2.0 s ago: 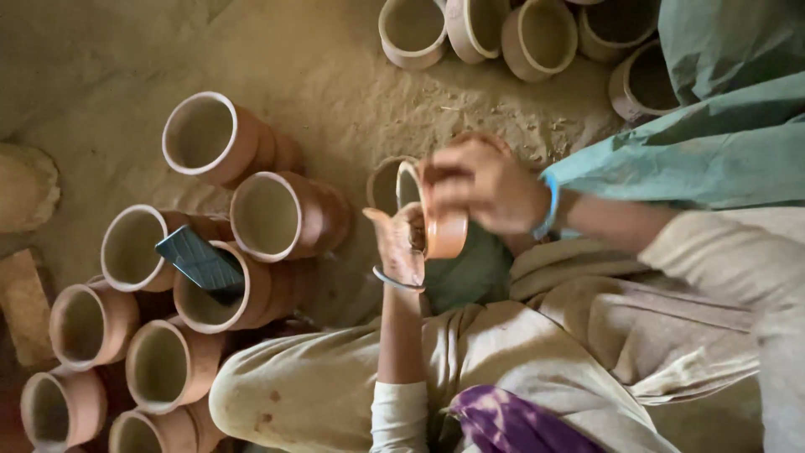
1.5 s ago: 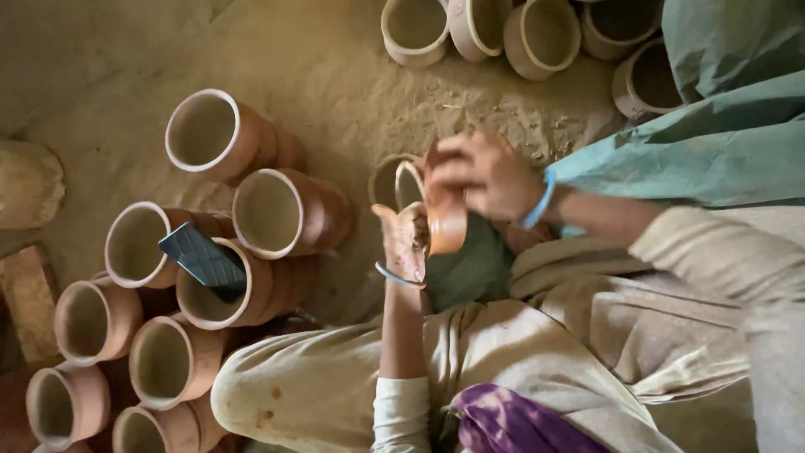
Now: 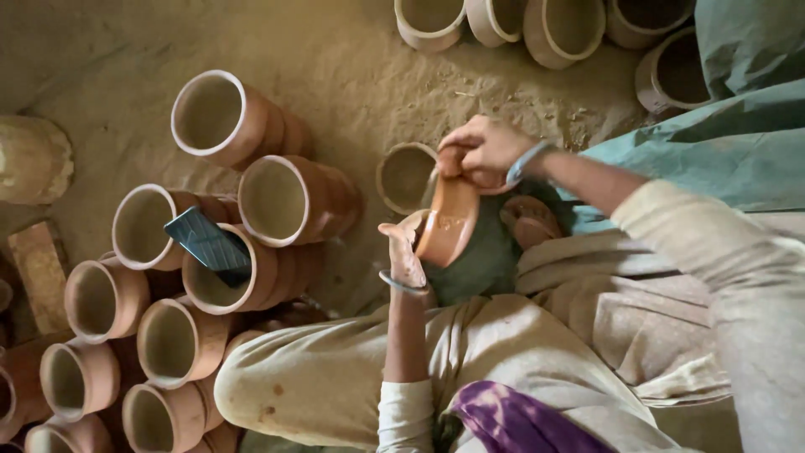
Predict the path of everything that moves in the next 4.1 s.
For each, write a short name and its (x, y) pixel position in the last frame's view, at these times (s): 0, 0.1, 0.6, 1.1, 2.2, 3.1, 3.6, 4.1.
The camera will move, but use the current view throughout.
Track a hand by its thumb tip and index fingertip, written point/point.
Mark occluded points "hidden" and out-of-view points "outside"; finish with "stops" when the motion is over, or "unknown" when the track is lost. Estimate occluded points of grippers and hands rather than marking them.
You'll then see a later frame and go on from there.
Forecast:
reddish slip-soaked sponge: (453, 161) (464, 156) (458, 243) (459, 147) (401, 142) (360, 216) (436, 80) (410, 124)
small clay pot: (448, 219) (451, 217) (404, 172) (381, 149) (391, 177) (379, 189) (379, 189) (375, 175)
left hand: (380, 227)/(432, 209) (380, 228)/(431, 212) (385, 173)/(391, 165) (388, 167)/(390, 157) (420, 222)/(410, 198) (301, 283)/(289, 261) (318, 253)/(309, 235) (415, 208)/(395, 189)
right hand: (462, 166)/(444, 151) (471, 161)/(449, 146) (470, 250)/(445, 239) (467, 136)/(447, 123) (414, 155)/(392, 151) (365, 228)/(347, 218) (457, 109)/(445, 98) (466, 182)/(411, 163)

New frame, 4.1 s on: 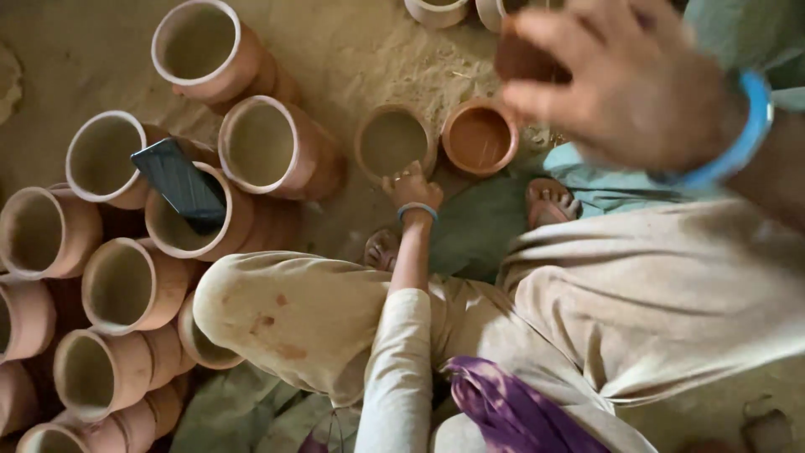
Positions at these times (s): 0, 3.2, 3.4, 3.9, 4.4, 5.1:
reddish slip-soaked sponge: (528, 57) outside (785, 124) (782, 168) (802, 156) (637, 134)
left hand: (429, 185)/(413, 162) (517, 97)/(506, 85) (592, 93)/(590, 61) unknown
right hand: (564, 130)/(517, 98) outside outside outside outside (639, 151)/(617, 102)

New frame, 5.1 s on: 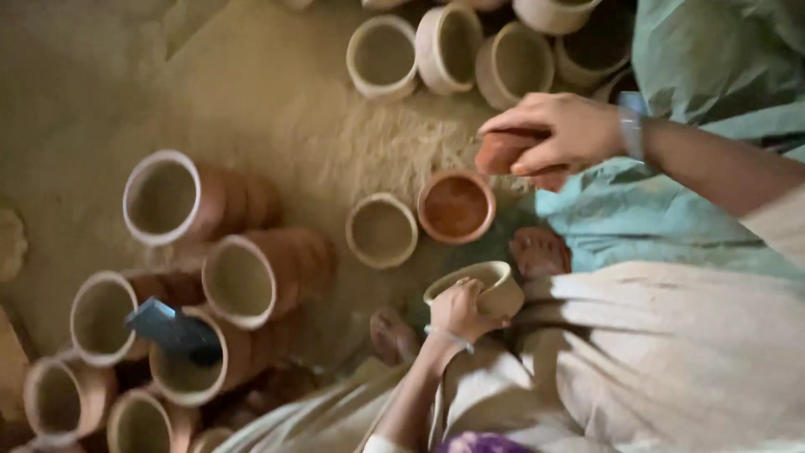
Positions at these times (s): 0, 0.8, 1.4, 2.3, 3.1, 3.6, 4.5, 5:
reddish slip-soaked sponge: (513, 154) (451, 217) (454, 233) (347, 322) (340, 349) (335, 291) (373, 335) (350, 268)
small clay pot: (475, 294) (447, 300) (446, 308) (354, 269) (348, 271) (351, 289) (336, 278) (345, 282)
left hand: (505, 317)/(483, 291) (478, 315)/(469, 309) (458, 302)/(452, 302) (309, 300)/(326, 276) (304, 309)/(322, 288) (310, 309)/(328, 288) (298, 318)/(307, 294) (298, 316)/(311, 294)
right hand: (520, 169)/(487, 130) (448, 233)/(436, 225) (454, 227)/(446, 217) (369, 331)/(341, 318) (359, 356)/(328, 347) (360, 316)/(328, 289) (395, 344)/(366, 335) (374, 293)/(339, 264)

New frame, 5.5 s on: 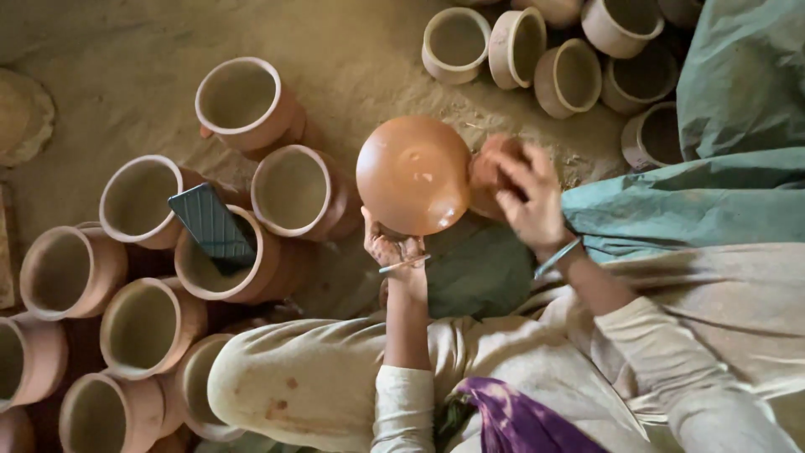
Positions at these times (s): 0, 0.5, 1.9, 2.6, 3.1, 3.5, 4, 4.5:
reddish slip-soaked sponge: (498, 169) (501, 148) (457, 197) (463, 187) (457, 199) (463, 171) stops
small clay pot: (414, 175) (423, 181) (446, 218) (444, 210) (441, 222) (442, 208) stops
left hand: (361, 211)/(377, 189) (367, 211)/(383, 187) (389, 201)/(449, 189) (392, 197)/(451, 205) (387, 201)/(445, 203) (393, 198)/(443, 195) (402, 204)/(446, 207) (400, 202)/(444, 208)
right hand: (498, 207)/(482, 173) (502, 181)/(489, 143) (478, 213)/(452, 195) (490, 205)/(466, 186) (475, 225)/(454, 206) (475, 194)/(453, 175) (478, 200)/(454, 178) (467, 202)/(448, 180)

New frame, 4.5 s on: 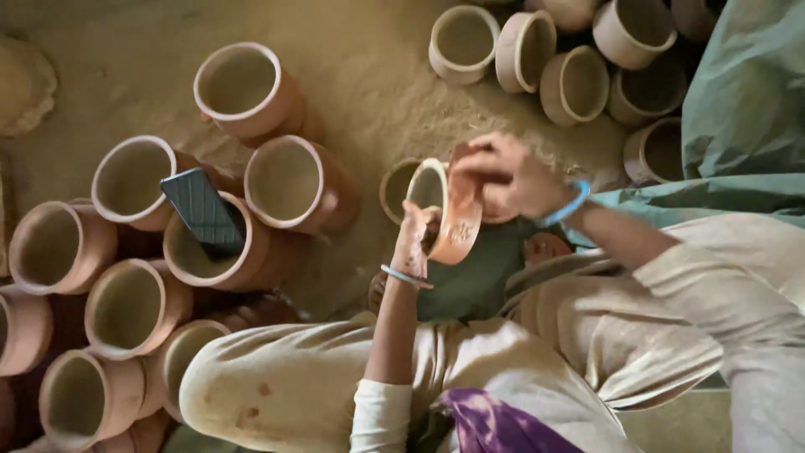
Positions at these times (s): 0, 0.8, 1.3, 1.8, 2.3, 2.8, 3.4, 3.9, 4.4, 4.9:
reddish slip-soaked sponge: (467, 174) (448, 237) (457, 241) (457, 239) (451, 244) (454, 246) (493, 151) (499, 138) (485, 132) (448, 152)
small clay pot: (444, 211) (434, 216) (451, 227) (446, 220) (444, 225) (442, 217) (422, 189) (412, 173) (418, 172) (414, 184)
left hand: (404, 197)/(447, 207) (373, 198)/(436, 191) (385, 205)/(452, 205) (389, 200)/(445, 204) (384, 200)/(445, 204) (374, 196)/(437, 203) (412, 180)/(412, 180) (429, 209)/(427, 198) (444, 213)/(424, 170) (434, 274)/(429, 251)
right hand: (472, 203)/(455, 179) (471, 253)/(444, 248) (480, 259)/(443, 244) (482, 260)/(455, 252) (476, 258)/(450, 253) (477, 266)/(457, 260) (496, 155)/(486, 126) (503, 138)/(490, 109) (489, 122)/(474, 101) (451, 154)/(440, 128)

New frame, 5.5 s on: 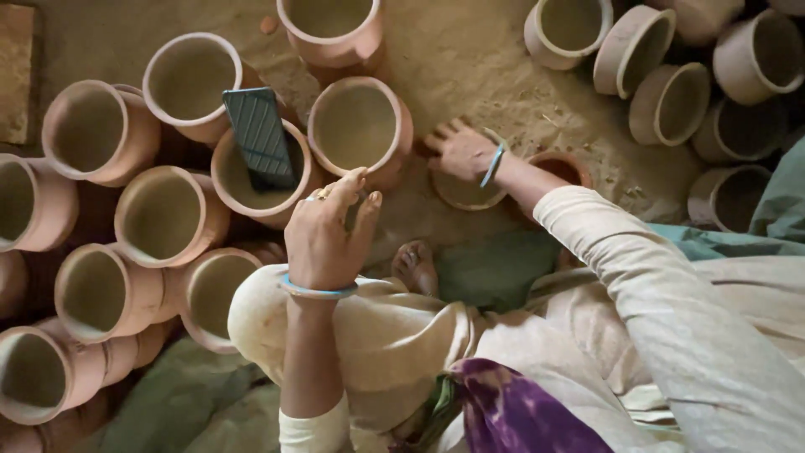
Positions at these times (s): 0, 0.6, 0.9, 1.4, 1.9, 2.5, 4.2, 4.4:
reddish slip-soaked sponge: (434, 145) (490, 212) (481, 149) (501, 192) (525, 165) (669, 127) hidden hidden
small clay pot: (468, 174) (468, 174) (468, 174) (468, 174) (468, 174) (479, 171) (472, 36) (504, 31)
left hand: (374, 199)/(362, 171) (345, 180)/(336, 159) (354, 181)/(343, 164) (354, 187)/(354, 160) (343, 197)/(357, 158) (497, 199)/(488, 167) (485, 58)/(480, 51) (600, 42)/outside
right hand: (439, 166)/(435, 153) (490, 230)/(481, 205) (475, 152)/(478, 127) (508, 211)/(486, 206) (521, 183)/(510, 165) (673, 140)/(678, 93) unknown

